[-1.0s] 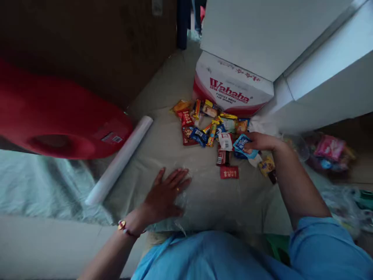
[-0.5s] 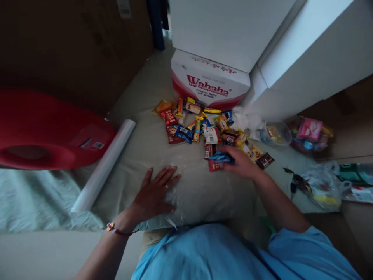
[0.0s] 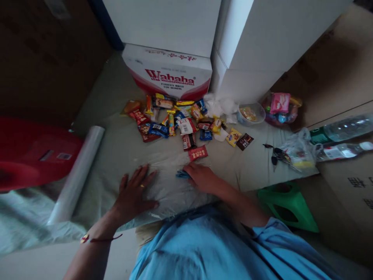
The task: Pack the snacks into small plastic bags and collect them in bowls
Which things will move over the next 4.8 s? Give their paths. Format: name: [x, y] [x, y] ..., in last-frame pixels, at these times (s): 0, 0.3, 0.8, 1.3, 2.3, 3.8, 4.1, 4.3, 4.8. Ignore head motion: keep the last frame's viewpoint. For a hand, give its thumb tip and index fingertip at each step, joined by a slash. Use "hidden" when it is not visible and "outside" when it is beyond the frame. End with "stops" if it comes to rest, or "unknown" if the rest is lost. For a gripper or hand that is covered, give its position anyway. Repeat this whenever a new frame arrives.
light blue snack packet: [184, 174] [186, 169] [178, 191] stops
left hand: [157, 201]/[155, 173] [156, 209]/[154, 177] [156, 209]/[155, 177] [156, 209]/[155, 177] [154, 209]/[155, 179] [157, 209]/[154, 178] [157, 210]/[155, 178] [157, 212]/[155, 178] [156, 209]/[155, 178]
right hand: [189, 179]/[184, 173] [190, 176]/[182, 168] [184, 199]/[177, 187] [177, 176]/[171, 168] [193, 117]/[194, 111] [178, 108]/[174, 105] [171, 110]/[169, 106] [175, 139]/[166, 135] [210, 140]/[206, 141]

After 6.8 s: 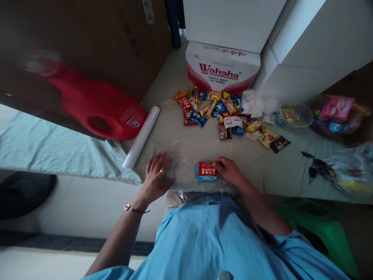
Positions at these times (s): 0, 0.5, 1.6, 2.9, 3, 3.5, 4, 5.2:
small clear plastic bag: [201, 171] [201, 171] [202, 170] [207, 173] [209, 175] [211, 174] [214, 172] [201, 173]
left hand: [174, 178]/[173, 159] [170, 189]/[184, 180] [184, 187]/[189, 180] [195, 180]/[203, 181] [199, 178]/[205, 178] [203, 167]/[203, 169] [203, 165]/[201, 155] [190, 167]/[189, 151]
right hand: [212, 165]/[214, 168] [231, 195]/[223, 185] [206, 180]/[203, 168] [205, 172]/[208, 169] [204, 173]/[208, 169] [218, 182]/[214, 170] [215, 152]/[210, 145] [204, 181]/[197, 182]

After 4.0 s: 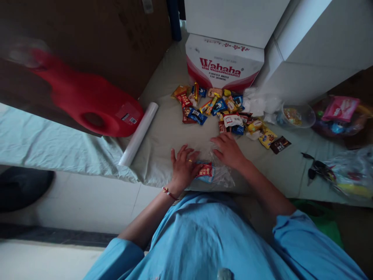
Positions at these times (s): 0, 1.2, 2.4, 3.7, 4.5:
light blue snack packet: [205, 173] [201, 170] [200, 169] [198, 166] [205, 164]
small clear plastic bag: [213, 172] [199, 172] [195, 172] [198, 166] [201, 171]
left hand: [201, 164]/[200, 154] [188, 166]/[187, 149] [181, 176]/[179, 170] [201, 181]/[208, 171] [190, 173]/[188, 163]
right hand: [214, 151]/[209, 144] [202, 181]/[195, 182] [202, 184]/[198, 187] [206, 164]/[205, 166] [206, 167]/[203, 162]

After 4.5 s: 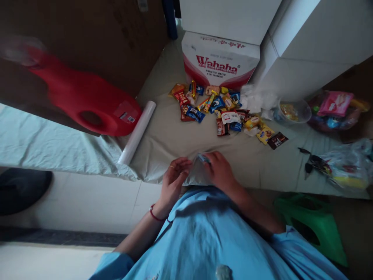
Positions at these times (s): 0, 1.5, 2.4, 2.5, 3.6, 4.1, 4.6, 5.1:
light blue snack packet: [203, 160] [288, 110] [295, 110] stops
small clear plastic bag: [199, 166] [288, 111] [295, 111] stops
small clear plastic bag: hidden hidden [255, 134] [245, 145] [220, 158] [228, 158] [229, 164] [225, 163]
left hand: [188, 169]/[186, 160] [180, 159]/[180, 159] [183, 160]/[183, 160] [192, 161]/[192, 161] [216, 165]/[214, 167] [204, 166]/[200, 168] [206, 169]/[207, 172] [221, 197]/[225, 200]
right hand: [205, 163]/[202, 158] [293, 101]/[290, 107] [261, 133]/[261, 133] [250, 144]/[251, 144] [244, 158]/[242, 159] [254, 154]/[256, 155] [251, 165]/[251, 164] [229, 165]/[232, 158]

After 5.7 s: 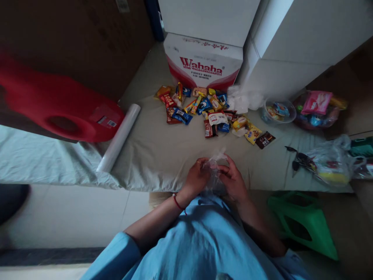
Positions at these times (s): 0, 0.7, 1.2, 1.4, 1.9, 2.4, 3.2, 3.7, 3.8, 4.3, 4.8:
small clear plastic bag: [214, 167] [211, 166] [209, 167] [211, 169] [205, 165] [198, 166] [196, 162] [197, 161] [197, 164] stops
left hand: [212, 171]/[209, 162] [199, 163]/[200, 179] [202, 160]/[203, 165] [208, 165]/[208, 168] [213, 169]/[211, 168] [173, 149]/[171, 150] [188, 170]/[192, 168] [173, 180]/[175, 186] [170, 185]/[169, 191] [176, 182]/[184, 174] [175, 180]/[189, 167]
right hand: [217, 173]/[222, 155] [221, 157]/[222, 162] [225, 161]/[223, 165] [226, 160]/[226, 161] [212, 167]/[211, 166] [233, 152]/[232, 155] [207, 173]/[201, 167] [235, 173]/[231, 174] [236, 175]/[233, 177] [232, 133]/[226, 121] [220, 125]/[218, 114]

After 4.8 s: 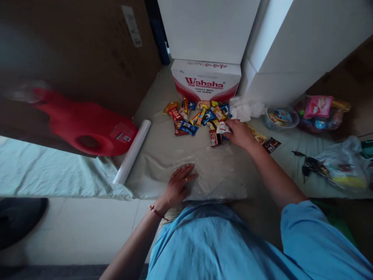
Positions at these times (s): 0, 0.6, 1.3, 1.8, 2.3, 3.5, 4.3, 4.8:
small clear plastic bag: [213, 173] [213, 173] [204, 170] [202, 166] [198, 170] [204, 163] [236, 147] [275, 112]
white and red snack packet: [223, 128] [207, 169] [208, 171] [208, 171] [202, 171] [203, 164] [236, 148] [275, 113]
left hand: [185, 189]/[197, 176] [177, 204]/[187, 184] [181, 173]/[179, 180] [183, 170]/[172, 155] [180, 170]/[181, 166] [207, 181]/[211, 175] [172, 175]/[174, 174] [173, 175]/[175, 174]
right hand: [225, 134]/[222, 124] [218, 184]/[212, 164] [230, 161]/[230, 165] [202, 152]/[198, 140] [205, 175]/[198, 178] [210, 162]/[207, 164] [241, 147]/[237, 140] [282, 106]/[282, 107]

